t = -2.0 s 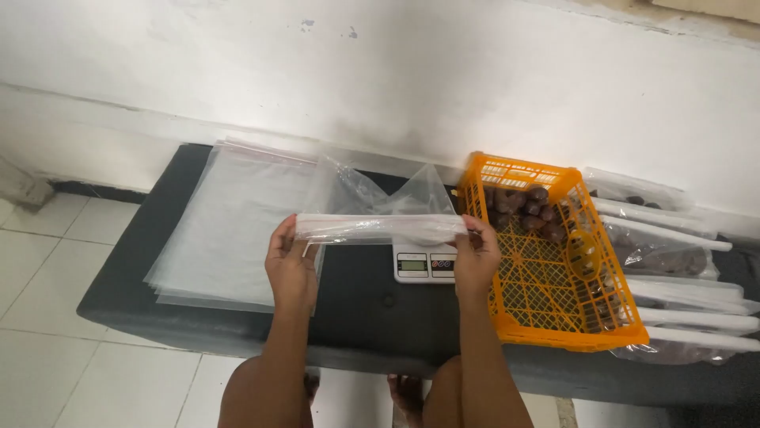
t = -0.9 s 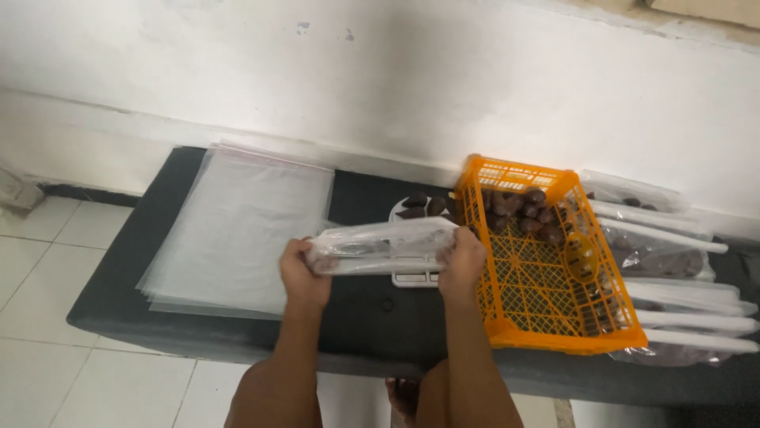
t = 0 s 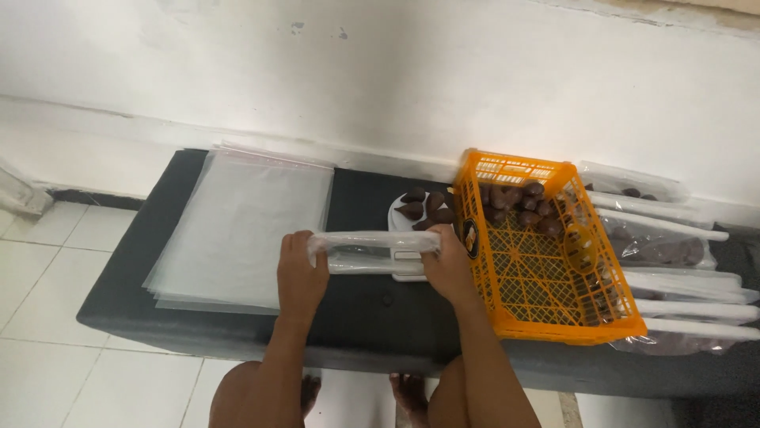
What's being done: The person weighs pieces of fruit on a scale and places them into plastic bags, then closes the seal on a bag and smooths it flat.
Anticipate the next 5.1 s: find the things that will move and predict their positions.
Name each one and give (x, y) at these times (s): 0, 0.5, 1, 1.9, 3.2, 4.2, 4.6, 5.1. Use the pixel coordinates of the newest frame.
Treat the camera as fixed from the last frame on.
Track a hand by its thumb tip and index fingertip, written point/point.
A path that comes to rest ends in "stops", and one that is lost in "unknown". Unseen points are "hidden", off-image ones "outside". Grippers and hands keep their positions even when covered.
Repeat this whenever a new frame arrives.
clear plastic bag: (374, 251) (372, 248) (391, 246) (381, 243) (380, 233) (381, 245) (375, 241) (377, 235)
left hand: (319, 246)/(313, 237) (320, 251)/(317, 240) (333, 254)/(333, 246) (314, 243)/(311, 231) (314, 235)/(305, 225) (316, 236)/(316, 236) (327, 251)/(322, 237) (303, 242)/(302, 230)
right hand: (423, 243)/(427, 234) (416, 252)/(427, 226) (444, 245)/(451, 223) (452, 256)/(444, 227) (454, 237)/(455, 227) (457, 232)/(451, 235) (433, 252)/(432, 224) (451, 238)/(447, 220)

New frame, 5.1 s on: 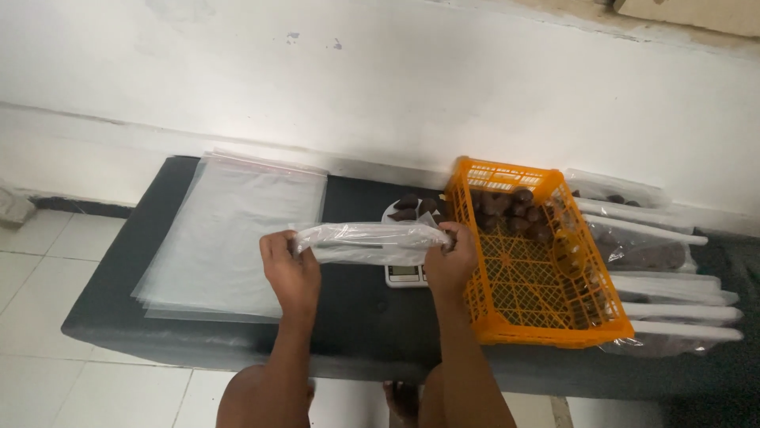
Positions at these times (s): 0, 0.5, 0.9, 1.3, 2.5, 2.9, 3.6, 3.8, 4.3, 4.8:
clear plastic bag: (372, 241) (365, 250) (360, 255) (375, 259) (364, 298) (368, 309) stops
dark brown salak fruit: hidden hidden hidden hidden (416, 234) (416, 234) (416, 234) (416, 234) (418, 233) (388, 275)
left hand: (298, 248)/(297, 237) (294, 251)/(289, 244) (297, 256)/(291, 246) (321, 264)/(316, 240) (357, 312)/(367, 276) (351, 315)/(355, 295) (368, 281)/(368, 276) (364, 281)/(364, 276) (358, 274)/(363, 271) (353, 269)/(356, 268)
right hand: (444, 244)/(440, 226) (437, 250)/(436, 233) (430, 264)/(423, 236) (437, 256)/(433, 237) (383, 295)/(379, 284) (383, 326)/(380, 293) (418, 247)/(427, 219) (414, 248)/(419, 220) (418, 240)/(419, 222) (389, 290)/(386, 267)

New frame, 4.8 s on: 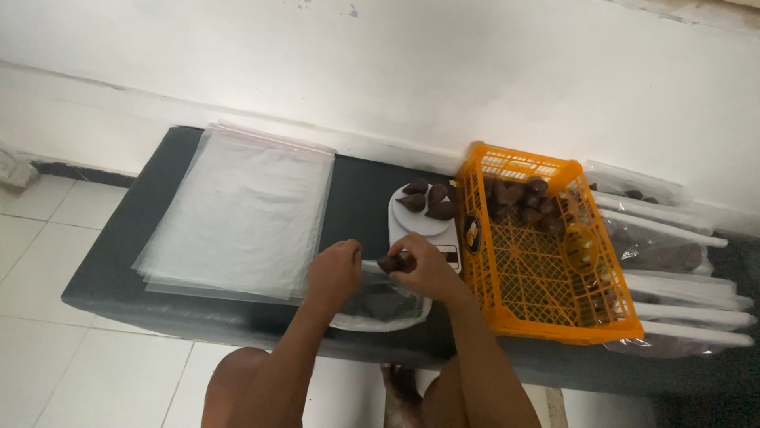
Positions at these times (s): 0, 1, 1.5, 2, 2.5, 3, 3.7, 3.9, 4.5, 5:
dark brown salak fruit: (392, 263) (366, 286) stops
dark brown salak fruit: (443, 210) (443, 210) (443, 210) (436, 224) (411, 257) (389, 285) stops
dark brown salak fruit: (412, 202) (412, 202) (412, 202) (412, 202) (412, 202) (412, 202) (412, 202) (411, 202) (419, 226) (388, 253)
left hand: (356, 254)/(359, 253) (339, 246)/(342, 244) (351, 253)/(351, 249) (361, 255)/(359, 251) (365, 255)/(364, 251) (366, 256)/(365, 253) (358, 256)/(357, 253) (355, 256)/(354, 250) (355, 258)/(355, 251) (377, 266)/(381, 243)
right hand: (392, 278)/(391, 254) (379, 263)/(372, 250) (437, 234)/(449, 202) (441, 238)/(439, 215) (410, 274)/(416, 244) (403, 292)/(397, 269) (406, 235)/(420, 198) (410, 229)/(419, 196) (415, 227)/(419, 214) (397, 245)/(391, 237)

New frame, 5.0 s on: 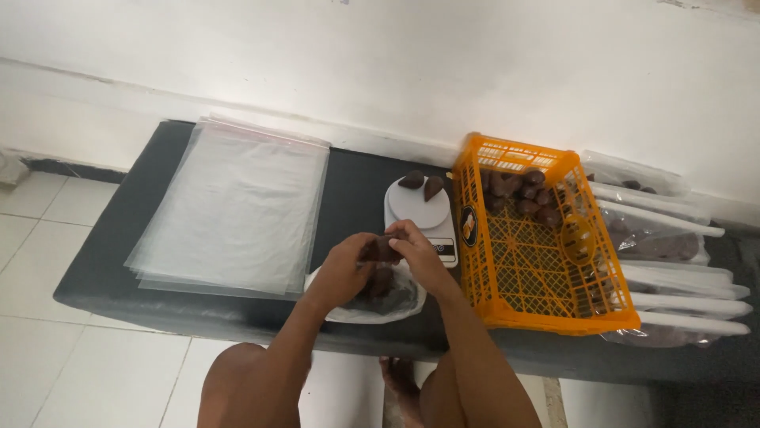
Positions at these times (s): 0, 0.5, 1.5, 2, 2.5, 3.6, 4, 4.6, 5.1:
dark brown salak fruit: (384, 248) (346, 275) hidden hidden hidden hidden hidden hidden hidden
dark brown salak fruit: (433, 187) (433, 187) (433, 187) (437, 184) (445, 193) (399, 260) (395, 288) stops
left hand: (373, 262)/(376, 239) (328, 282)/(333, 267) (373, 291)/(381, 288) (363, 288)/(361, 274) (359, 287)/(361, 275) (369, 278)/(371, 266) (366, 272)/(368, 261) (360, 264)/(362, 253) (355, 254)/(356, 247)
right hand: (393, 241)/(387, 233) (393, 236)/(393, 223) (421, 220)/(432, 201) (418, 211)/(432, 184) (426, 210)/(438, 182) (390, 273)/(387, 257) (394, 281)/(392, 268) (405, 224)/(412, 203) (407, 209)/(414, 176)

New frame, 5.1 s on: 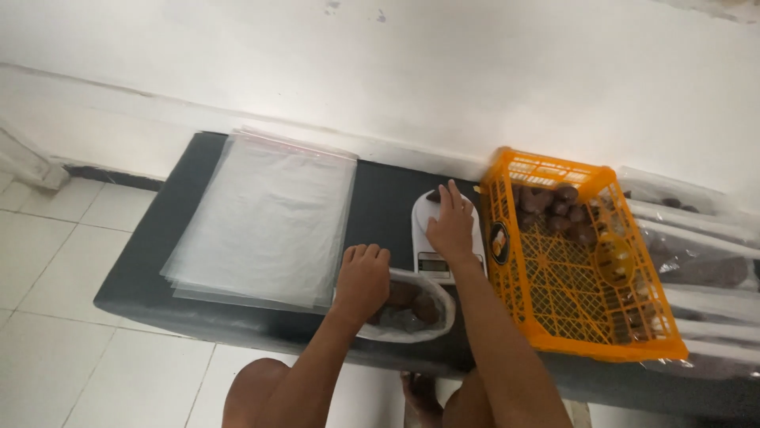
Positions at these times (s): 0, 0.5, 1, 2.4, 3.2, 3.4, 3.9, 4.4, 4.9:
clear plastic bag: (398, 307) (395, 304) (394, 306) (395, 300) (399, 307) (391, 292) (387, 286) stops
dark brown salak fruit: (436, 195) (439, 219) (433, 275) hidden hidden hidden hidden hidden hidden
left hand: (382, 268)/(383, 261) (379, 267)/(380, 265) (387, 277)/(387, 275) (347, 281)/(334, 273) (371, 302)/(359, 293) (327, 281)/(327, 274) (341, 277)/(333, 277) (357, 280)/(352, 280) (319, 270)/(315, 267)
right hand: (434, 222)/(442, 189) (450, 230)/(445, 214) (432, 290)/(441, 261) (448, 298)/(455, 290) (432, 315)/(431, 303) (454, 292)/(449, 284) (438, 268)/(436, 271) (416, 287)/(419, 274) (463, 278)/(462, 284)

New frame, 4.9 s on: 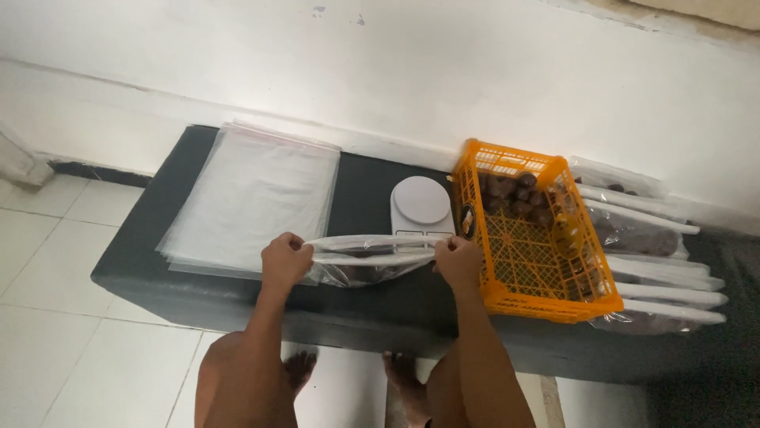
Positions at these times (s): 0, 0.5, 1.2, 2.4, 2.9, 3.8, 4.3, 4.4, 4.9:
clear plastic bag: (372, 259) (372, 258) (375, 248) (376, 255) (378, 265) (337, 180) (339, 177) (342, 178) (347, 181)
left hand: (308, 248)/(303, 245) (330, 244)/(330, 246) (313, 222)/(319, 235) (311, 237)/(310, 240) (313, 246)/(306, 241) (280, 210)/(275, 192) (286, 192)/(283, 183) (292, 189)/(288, 186) (304, 193)/(299, 192)
right hand: (437, 252)/(436, 257) (428, 235)/(430, 239) (442, 225)/(439, 232) (466, 232)/(448, 232) (459, 247)/(459, 237) (399, 219)/(394, 204) (401, 200)/(403, 196) (400, 198)/(402, 195) (398, 190)/(404, 186)

